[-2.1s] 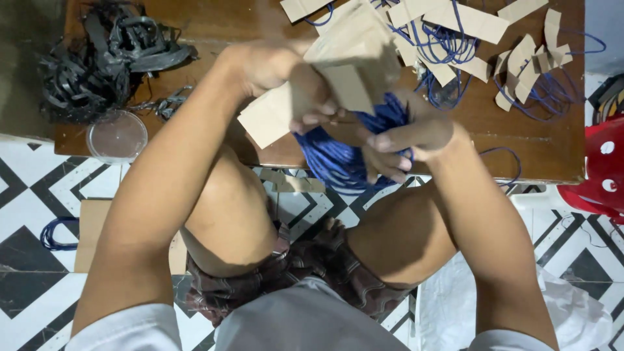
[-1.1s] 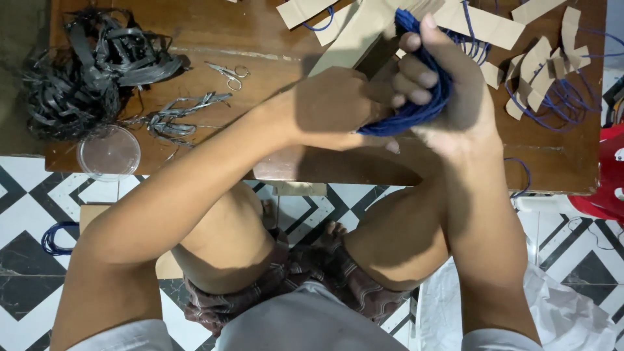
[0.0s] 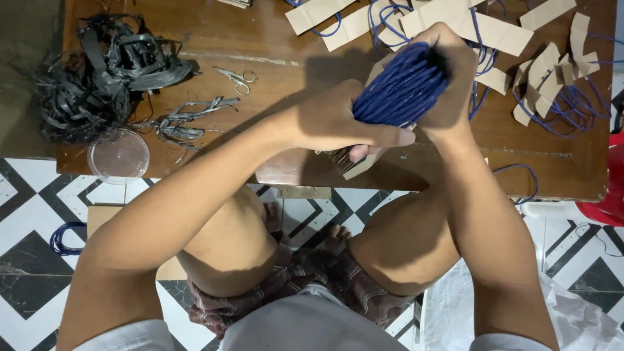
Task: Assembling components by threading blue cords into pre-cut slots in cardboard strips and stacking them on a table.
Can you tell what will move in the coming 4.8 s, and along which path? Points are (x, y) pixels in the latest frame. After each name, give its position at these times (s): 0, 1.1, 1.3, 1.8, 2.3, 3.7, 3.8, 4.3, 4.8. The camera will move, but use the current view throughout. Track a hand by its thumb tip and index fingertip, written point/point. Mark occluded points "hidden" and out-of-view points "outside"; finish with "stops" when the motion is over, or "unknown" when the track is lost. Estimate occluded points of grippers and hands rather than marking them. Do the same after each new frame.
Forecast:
stack of cardboard strips with blue cord loops: (393, 102) (407, 89) (396, 94) (398, 99) (398, 93) (412, 85) (413, 88) (430, 131) (429, 159)
left hand: (400, 141)/(375, 154) (415, 106)/(405, 142) (394, 80)/(414, 91) (396, 87)/(395, 132) (405, 94)/(402, 134) (399, 104)/(415, 115) (391, 73)/(408, 79) (388, 120)/(406, 75) (386, 147)/(426, 146)
right hand: (386, 60)/(405, 59) (432, 12)/(418, 46) (403, 33)/(421, 11) (405, 41)/(413, 50) (416, 20)/(424, 51) (441, 30)/(439, 53) (452, 38)/(446, 58) (542, 105)/(507, 78) (507, 161)/(542, 114)

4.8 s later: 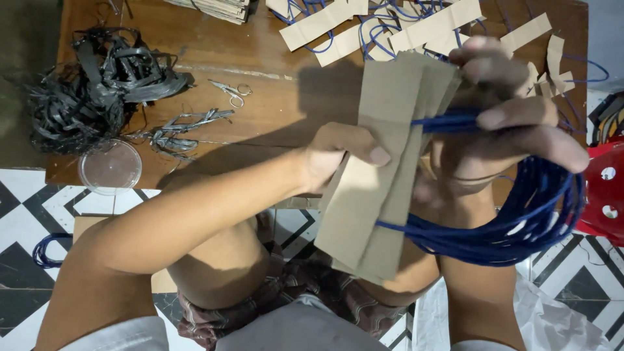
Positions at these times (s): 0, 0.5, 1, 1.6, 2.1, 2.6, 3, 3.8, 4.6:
stack of cardboard strips with blue cord loops: (414, 166) (396, 124) (374, 72) (387, 99) (387, 112) (380, 103) (327, 73) (316, 68) (351, 79)
cardboard strip with blue cord: hidden hidden (440, 26) (440, 26) (440, 26) (440, 26) (430, 51) (441, 37) (405, 73)
left hand: (374, 155)/(413, 154) (376, 135)/(404, 122) (389, 124)/(378, 89) (387, 171)/(376, 109) (370, 167)/(386, 125) (368, 140)/(368, 133) (350, 64)/(344, 83) (317, 28)/(329, 60) (378, 121)/(380, 90)
right hand: (485, 168)/(513, 124) (447, 73)/(445, 9) (377, 122)/(438, 32) (357, 132)/(402, 55) (368, 118)/(374, 97) (361, 126)/(368, 77) (419, 68)/(428, 53) (444, 50)/(455, 43) (402, 92)/(420, 41)

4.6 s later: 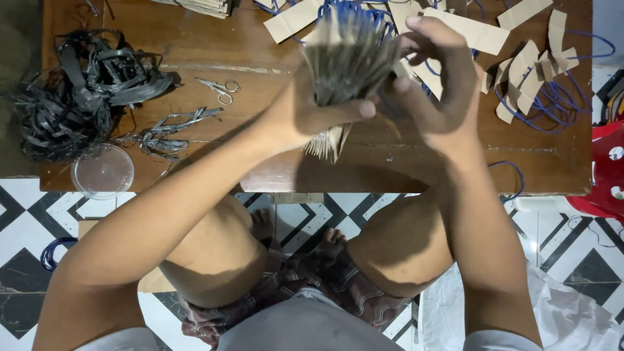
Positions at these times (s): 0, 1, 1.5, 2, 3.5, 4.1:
stack of cardboard strips with blue cord loops: (341, 73) (353, 72) (315, 57) (292, 50) (303, 63) (302, 57)
cardboard strip with blue cord: (468, 32) (468, 32) (468, 32) (468, 32) (448, 39) (460, 28)
left hand: (371, 115)/(372, 82) (372, 137)/(368, 101) (333, 77)/(343, 63) (325, 48)/(324, 40) (329, 65)/(330, 67) (330, 63)/(331, 60)
right hand: (395, 83)/(411, 28) (368, 91)/(394, 31) (339, 110)/(371, 47) (318, 122)/(338, 80) (449, 63)/(471, 24) (448, 46)/(463, 34)

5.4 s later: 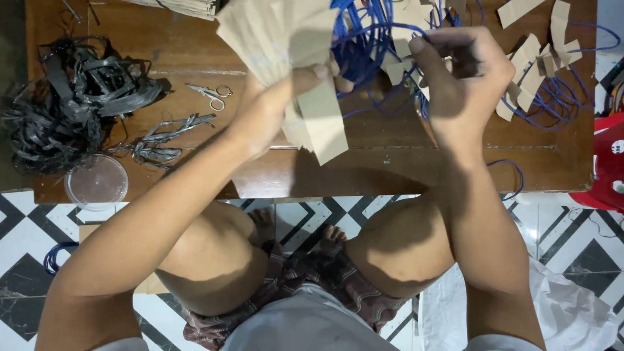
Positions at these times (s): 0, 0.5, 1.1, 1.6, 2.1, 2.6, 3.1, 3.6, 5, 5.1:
stack of cardboard strips with blue cord loops: (297, 60) (296, 64) (301, 74) (324, 74) (331, 84) (321, 89) (315, 94) (363, 143) (275, 57) (275, 57)
cardboard strip with blue cord: (320, 102) (302, 88) (317, 103) hidden hidden hidden hidden hidden hidden hidden
left hand: (321, 78)/(329, 49) (300, 80)/(331, 64) (292, 106)/(334, 67) (348, 133)/(346, 82) (354, 139)/(346, 78) (322, 136)/(350, 98) (335, 147)/(354, 95) (350, 198)/(355, 177) (303, 66)/(295, 57) (303, 66)/(296, 59)
right hand: (415, 44)/(428, 39) (408, 68)/(403, 57) (400, 57)/(408, 35) (354, 99)/(384, 36) (344, 108)/(366, 48) (369, 96)/(372, 34) (365, 90)/(400, 19) (343, 108)/(346, 63) (429, 111)/(443, 89) (417, 127)/(434, 118)

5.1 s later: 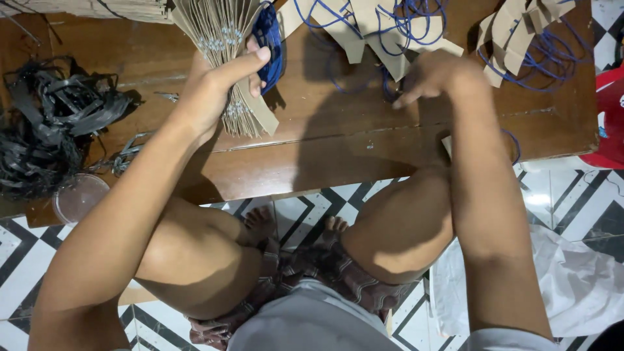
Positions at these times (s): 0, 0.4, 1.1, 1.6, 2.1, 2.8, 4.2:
stack of cardboard strips with blue cord loops: (234, 54) (230, 50) (233, 49) (263, 60) (277, 57) (214, 42) (234, 59)
pair of cardboard strips with tangled blue cords: (382, 39) (374, 29) (349, 64) (317, 92) (309, 100) (338, 93) hidden
left hand: (263, 59)/(257, 52) (261, 55)/(254, 49) (261, 45)/(267, 39) (303, 86)/(299, 63) (308, 90)/(300, 53) (242, 22)/(207, 4) (287, 87)/(281, 44)
right hand: (402, 108)/(419, 97) (388, 90)/(390, 85) outside outside outside/(410, 2) outside (291, 112)/(306, 53)

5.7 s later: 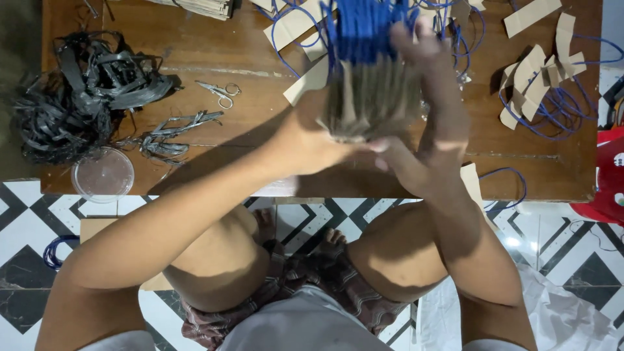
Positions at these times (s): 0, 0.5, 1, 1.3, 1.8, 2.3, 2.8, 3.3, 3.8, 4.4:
stack of cardboard strips with blue cord loops: (369, 83) (373, 117) (344, 73) (295, 55) (307, 65) (359, 80) (281, 52) (258, 51) (259, 48) (307, 67)
cardboard strip with blue cord: (306, 82) (306, 82) (306, 82) (306, 82) (306, 82) (306, 82) (306, 82) (314, 99) (345, 94) (345, 81)
left hand: (379, 158)/(373, 114) (374, 185)/(382, 140) (368, 118)/(362, 109) (301, 38)/(318, 40) (322, 70)/(336, 43) (364, 141)/(366, 106) (301, 57)/(301, 35) (259, 13)/(268, 57) (278, 35)/(288, 31) (348, 101)/(340, 66)
right hand: (364, 134)/(405, 49) (343, 142)/(356, 90) (358, 141)/(446, 26) (337, 137)/(344, 98) (349, 134)/(355, 120) (372, 145)/(408, 42) (351, 87)/(365, 27) (339, 96)/(322, 69) (369, 99)/(360, 89) (350, 115)/(359, 72)

